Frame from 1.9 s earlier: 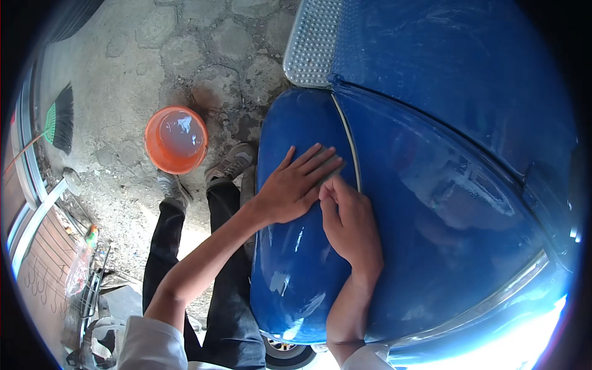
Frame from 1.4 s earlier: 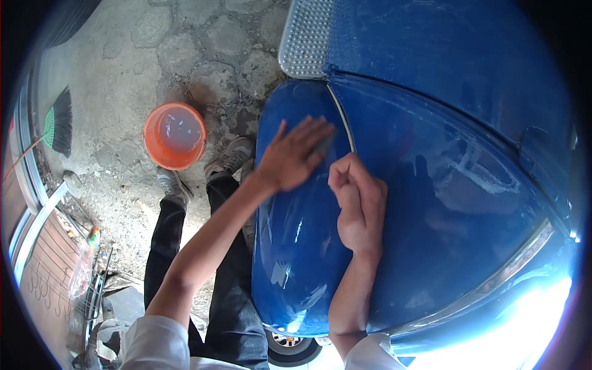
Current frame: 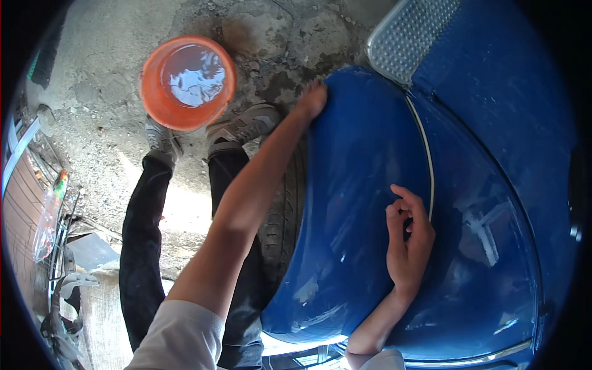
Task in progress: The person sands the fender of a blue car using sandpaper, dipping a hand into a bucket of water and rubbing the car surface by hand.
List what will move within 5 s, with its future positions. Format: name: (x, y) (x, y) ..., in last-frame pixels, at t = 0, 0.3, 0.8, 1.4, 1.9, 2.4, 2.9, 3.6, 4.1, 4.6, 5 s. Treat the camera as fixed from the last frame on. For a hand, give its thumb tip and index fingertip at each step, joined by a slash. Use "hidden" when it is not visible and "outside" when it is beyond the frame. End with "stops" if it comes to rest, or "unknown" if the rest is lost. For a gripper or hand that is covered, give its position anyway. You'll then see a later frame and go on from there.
gray sandpaper piece: hidden hidden hidden hidden (333, 256) (316, 274) (302, 310) (282, 310) (279, 304) (290, 317) (283, 323)
left hand: (326, 90)/(320, 86) (357, 93)/(354, 81) (390, 93)/(374, 75) (398, 145)/(404, 129) (321, 264)/(350, 262) (300, 278)/(338, 271) (284, 308)/(291, 306) (347, 296)/(367, 288) (348, 307)/(368, 299) stops
right hand: (391, 207)/(394, 190) (393, 208)/(398, 191) (388, 205)/(394, 187) (408, 192)/(410, 182) (328, 318)/(340, 315) (229, 303)/(235, 299) (272, 319)/(277, 309) (284, 310)/(284, 306) (284, 312)/(277, 307) (296, 315)/(296, 315) (288, 321)/(288, 321)

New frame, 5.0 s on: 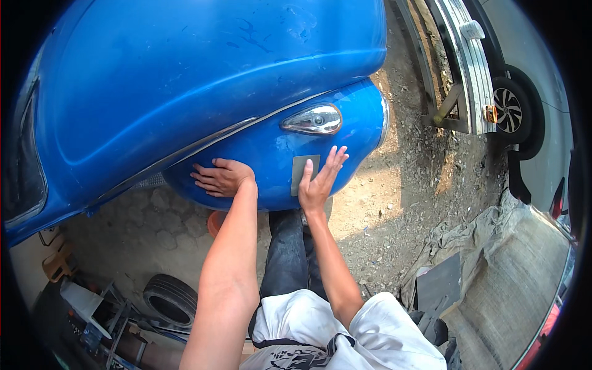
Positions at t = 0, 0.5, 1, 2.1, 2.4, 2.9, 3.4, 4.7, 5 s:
gray sandpaper piece: (304, 174) (352, 137) (349, 137) hidden hidden (328, 155) (354, 157) (335, 170) (320, 167)
right hand: (312, 162)/(338, 147) (339, 143)/(360, 136) (344, 142)/(359, 132) (372, 99)/(375, 87) (387, 105)/(390, 95) (333, 149)/(345, 133) (353, 155)/(368, 147) (341, 165)/(356, 161) (311, 171)/(328, 157)

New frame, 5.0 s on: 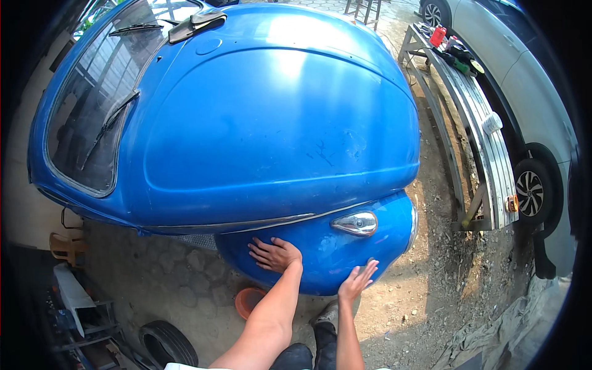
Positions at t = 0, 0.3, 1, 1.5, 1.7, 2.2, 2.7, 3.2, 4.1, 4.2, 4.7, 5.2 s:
gray sandpaper piece: (355, 265) (340, 260) (358, 267) (348, 272) hidden hidden hidden hidden hidden hidden hidden hidden
right hand: (347, 267)/(364, 257) (336, 263)/(354, 251) (362, 263)/(379, 266) (345, 268)/(364, 271) (370, 260)/(382, 267) (354, 260)/(372, 261) (391, 252)/(403, 253) (401, 215)/(405, 204) (395, 207)/(401, 196) (396, 217)/(402, 203) (400, 223)/(406, 212) (410, 212)/(415, 206)

